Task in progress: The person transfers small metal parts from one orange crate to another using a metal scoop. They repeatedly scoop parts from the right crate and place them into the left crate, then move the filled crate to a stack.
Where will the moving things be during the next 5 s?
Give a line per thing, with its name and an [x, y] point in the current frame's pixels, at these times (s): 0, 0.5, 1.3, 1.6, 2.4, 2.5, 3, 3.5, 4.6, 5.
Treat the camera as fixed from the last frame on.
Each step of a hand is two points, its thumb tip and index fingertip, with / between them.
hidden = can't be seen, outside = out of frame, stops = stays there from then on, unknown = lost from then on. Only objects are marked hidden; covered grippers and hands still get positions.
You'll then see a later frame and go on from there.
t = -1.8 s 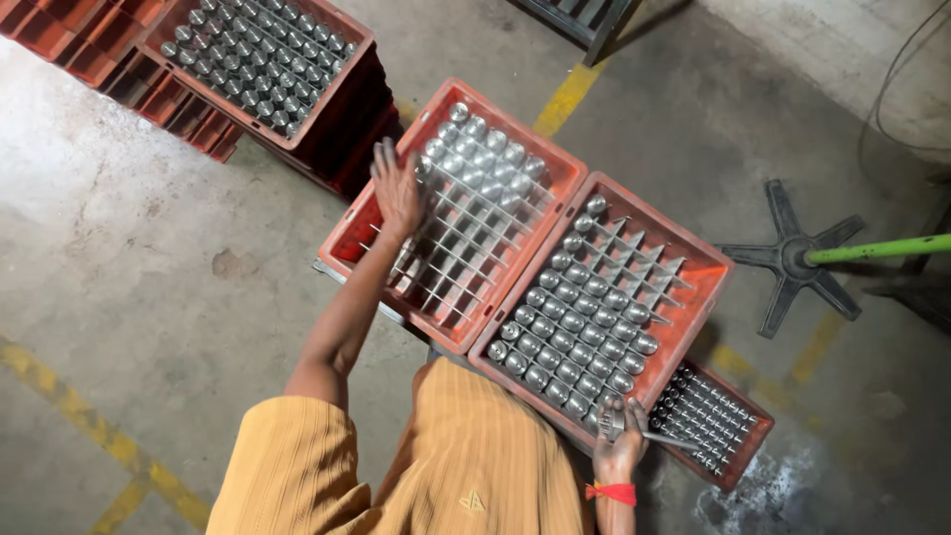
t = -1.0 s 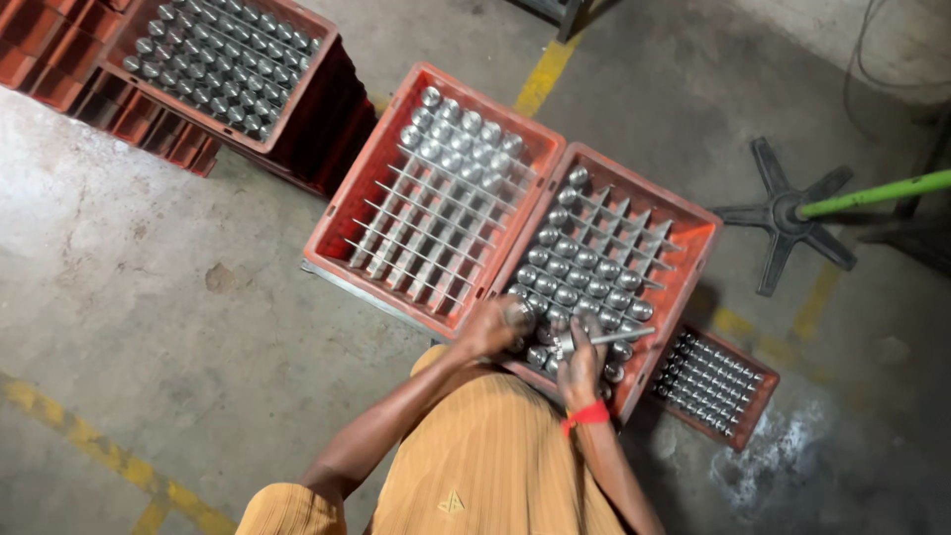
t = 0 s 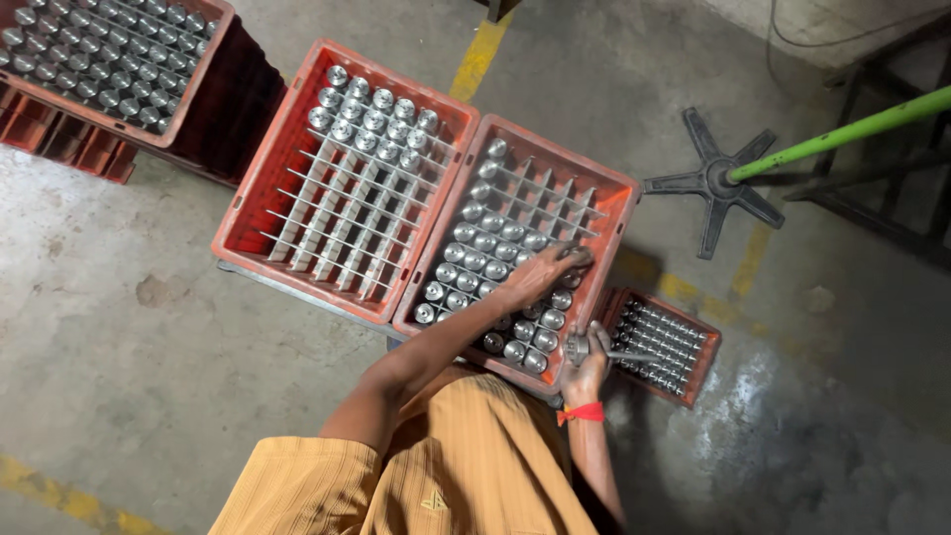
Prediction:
metal gauge tool with rod handle: [594, 351] [559, 359] [521, 316] [514, 311] [559, 340] [558, 346] [533, 347] [520, 306] [569, 336] [552, 356]
shiny cylindrical metal part: [410, 159] [410, 159] [459, 284] [484, 324] [495, 191] [489, 204] stops
shiny cylindrical metal part: [388, 150] [388, 150] [388, 150] [388, 150] [388, 150] [388, 150] [394, 145] [468, 303] [509, 210] [516, 214]
left hand: [561, 277]/[592, 247] [411, 161]/[393, 132] [461, 296]/[458, 273] [480, 339]/[485, 301] [476, 208]/[488, 190] [450, 194]/[449, 181] [392, 156]/[378, 125] [467, 314]/[469, 294] [496, 227]/[520, 200] [363, 147]/[351, 125]
right hand: [592, 326]/[596, 321] [555, 336]/[559, 330] [513, 297]/[514, 290] [499, 289]/[500, 283] [553, 315]/[556, 311] [552, 325]/[555, 320] [526, 326]/[527, 319] [509, 284]/[510, 278] [566, 313]/[568, 307] [548, 332]/[550, 327]

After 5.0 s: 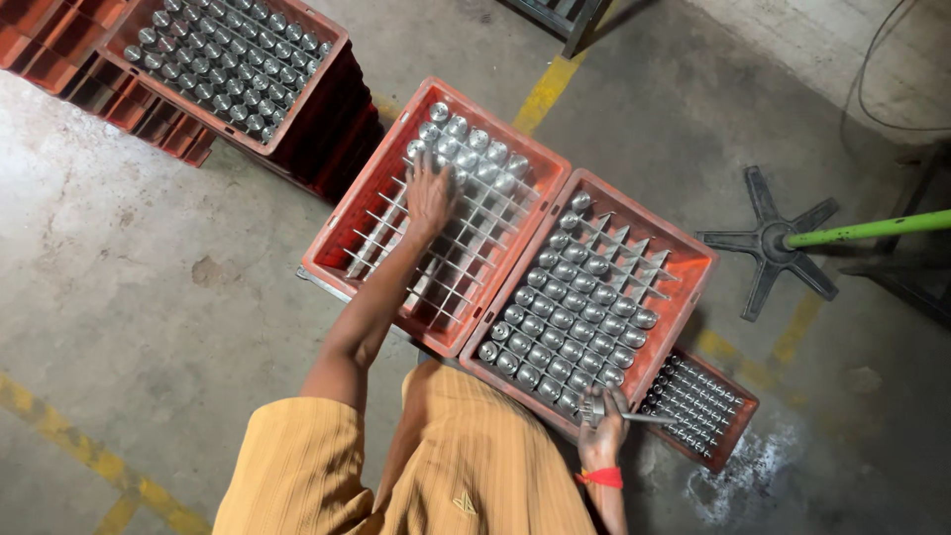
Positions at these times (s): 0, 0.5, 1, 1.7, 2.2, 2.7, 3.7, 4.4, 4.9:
metal gauge tool with rod handle: [609, 413] [583, 393] [578, 377] [645, 411] [614, 426] [583, 402] [657, 400] [619, 419] [589, 408]
shiny cylindrical metal part: [450, 177] [472, 230] [539, 381] [611, 274] stops
shiny cylindrical metal part: [438, 166] [438, 166] [438, 166] [438, 166] [422, 164] [430, 196] [588, 319] [631, 291] [631, 291]
shiny cylindrical metal part: [416, 149] [416, 149] [416, 149] [416, 149] [416, 149] [416, 149] [416, 149] [411, 149] [396, 156]
left hand: [462, 185]/[455, 164] [501, 243]/[493, 236] [540, 405]/[542, 384] [601, 288]/[637, 266] [442, 181]/[428, 147] [451, 206]/[438, 191] [605, 343]/[604, 302] [440, 165]/[420, 147] [404, 172]/[394, 148]
right hand: [607, 388]/[611, 383] [576, 374]/[578, 367] [566, 352]/[568, 347] [645, 385]/[648, 381] [613, 401]/[617, 395] [577, 381]/[579, 375] [655, 374]/[659, 368] [618, 393]/[622, 387] [584, 383]/[587, 377]

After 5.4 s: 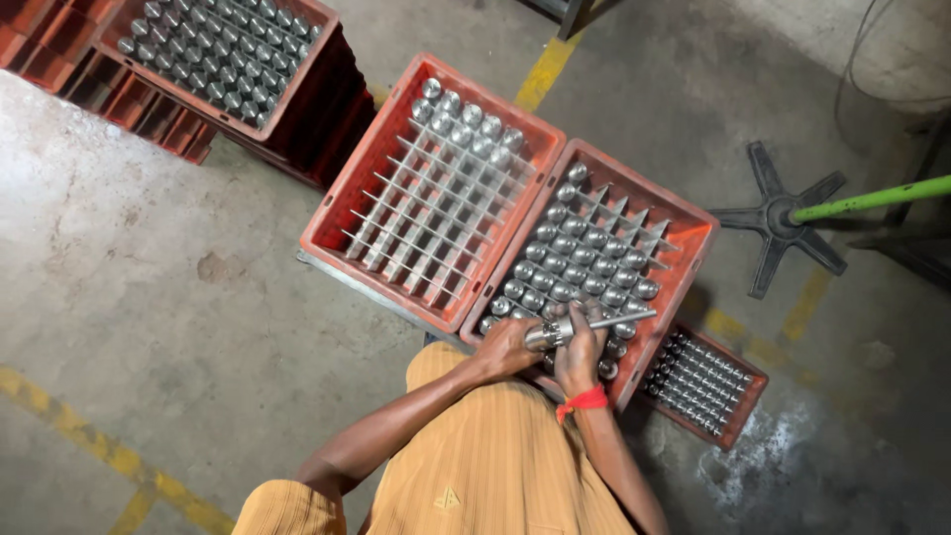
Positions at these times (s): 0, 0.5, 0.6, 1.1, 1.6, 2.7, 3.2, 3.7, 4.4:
metal gauge tool with rod handle: [585, 327] [649, 359] [664, 368] [630, 386] [601, 381] [608, 332] [635, 328] [636, 306] [592, 346]
shiny cylindrical metal part: [542, 337] [580, 316] [622, 280] [658, 264] stops
shiny cylindrical metal part: [501, 156] [501, 156] [501, 156] [501, 156] [506, 154] [546, 328] [585, 201] stops
shiny cylindrical metal part: [511, 138] [511, 138] [511, 138] [511, 138] [511, 138] [511, 138] [511, 138] [510, 137] [530, 258]
left hand: [538, 351]/[543, 332] [597, 334]/[590, 295] [620, 300]/[624, 261] [569, 224]/[577, 212] [517, 163]/[507, 134] [558, 351]/[550, 321] [577, 211]/[602, 185] [521, 145]/[507, 104] [546, 264]/[542, 268]
right hand: [572, 305]/[576, 297] [648, 336]/[653, 330] [663, 345]/[668, 339] [630, 360]/[634, 355] [599, 357]/[602, 354] [602, 312]/[604, 304] [632, 303]/[635, 295] [656, 287]/[653, 285] [586, 326]/[590, 314]

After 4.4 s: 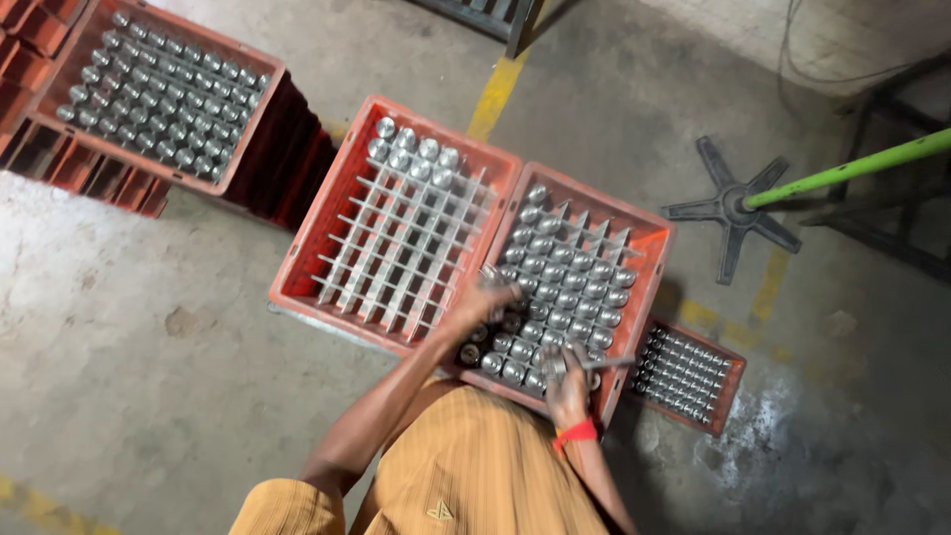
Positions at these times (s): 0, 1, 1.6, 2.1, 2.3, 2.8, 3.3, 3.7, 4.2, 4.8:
metal gauge tool with rod handle: [572, 364] [631, 366] [593, 384] [576, 383] [566, 355] [566, 360] [615, 367] [597, 393] [584, 403] [565, 340]
shiny cylindrical metal part: [501, 287] [541, 221] [557, 201] stops
shiny cylindrical metal part: [441, 177] [441, 177] [436, 176] [448, 197] [498, 302] [532, 375] [562, 232] [571, 232] stops
shiny cylindrical metal part: [449, 158] [449, 158] [449, 158] [449, 158] [449, 158] [449, 158] [449, 158] [448, 157] [448, 165] [525, 350]
left hand: [517, 292]/[514, 296] [549, 243]/[545, 205] [454, 180]/[445, 160] [460, 209]/[452, 188] [513, 319]/[505, 311] [535, 398]/[531, 368] [560, 245]/[582, 218] [474, 171]/[471, 161] [464, 179]/[446, 151] [524, 370]/[528, 346]
right hand: [563, 346]/[566, 334] [629, 343]/[631, 340] [586, 359]/[591, 354] [568, 364]/[570, 358] [556, 336]/[557, 328] [546, 343]/[547, 333] [610, 341]/[613, 334] [592, 367]/[596, 361] [579, 376]/[582, 370] [551, 319]/[554, 311]

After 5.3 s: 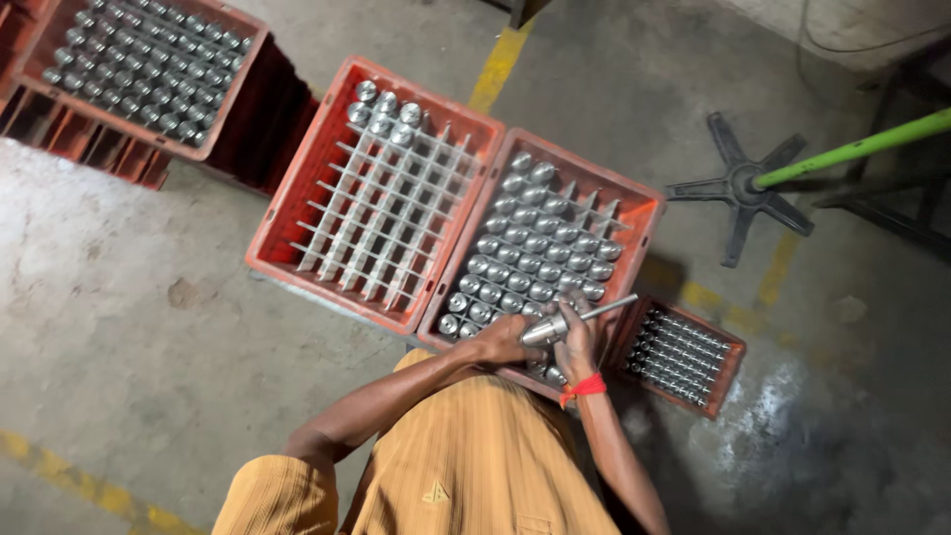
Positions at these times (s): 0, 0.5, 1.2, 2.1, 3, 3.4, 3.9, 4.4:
metal gauge tool with rod handle: [575, 318] [628, 339] [581, 356] [550, 326] [585, 366] [560, 363] [549, 352] [539, 324]
shiny cylindrical metal part: [541, 331] [559, 184] stops
shiny cylindrical metal part: [401, 134] [401, 134] [402, 131] [519, 339] [575, 211] stops
shiny cylindrical metal part: [410, 113] [410, 113] [410, 113] [410, 113] [410, 113] [409, 110] [405, 161] [503, 337]
left hand: [541, 357]/[542, 329] [547, 199]/[567, 173] [417, 140]/[393, 108] [520, 362]/[521, 331] [438, 140]/[434, 126] [422, 116]/[403, 84] [429, 178]/[426, 168] [504, 357]/[505, 344]
right hand: [562, 302]/[563, 293] [632, 314]/[635, 308] [577, 330]/[581, 325] [536, 309]/[537, 300] [582, 340]/[587, 334] [558, 336]/[562, 330] [545, 334]/[545, 325] [526, 304]/[530, 294]

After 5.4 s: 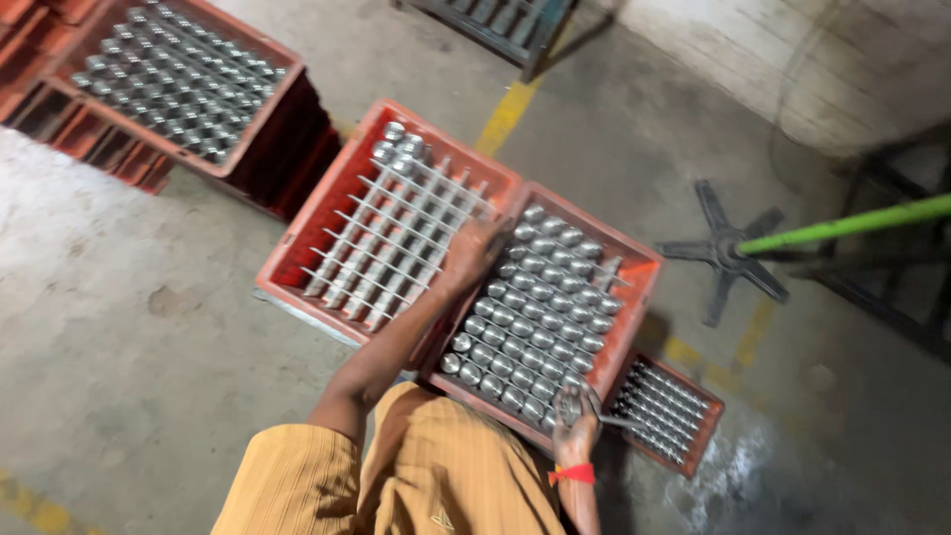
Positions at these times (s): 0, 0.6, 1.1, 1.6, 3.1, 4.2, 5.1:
metal gauge tool with rod handle: [585, 412] [559, 410] [534, 361] [567, 380] [543, 388] [616, 410] [551, 411]
shiny cylindrical metal part: [403, 163] [403, 160] [480, 362] [517, 381] [599, 277] stops
shiny cylindrical metal part: [383, 152] [383, 152] [383, 152] [383, 152] [411, 215] [586, 267] [606, 261]
left hand: [506, 236]/[510, 220] [412, 178]/[392, 150] [484, 376]/[481, 360] [525, 408]/[522, 383] [434, 221]/[433, 220] [594, 286]/[599, 250] [425, 143]/[405, 125]
right hand: [586, 387]/[590, 382] [555, 385]/[559, 380] [523, 340]/[524, 333] [563, 359]/[566, 351] [537, 367]/[540, 362] [618, 388]/[624, 383] [550, 385]/[554, 380]

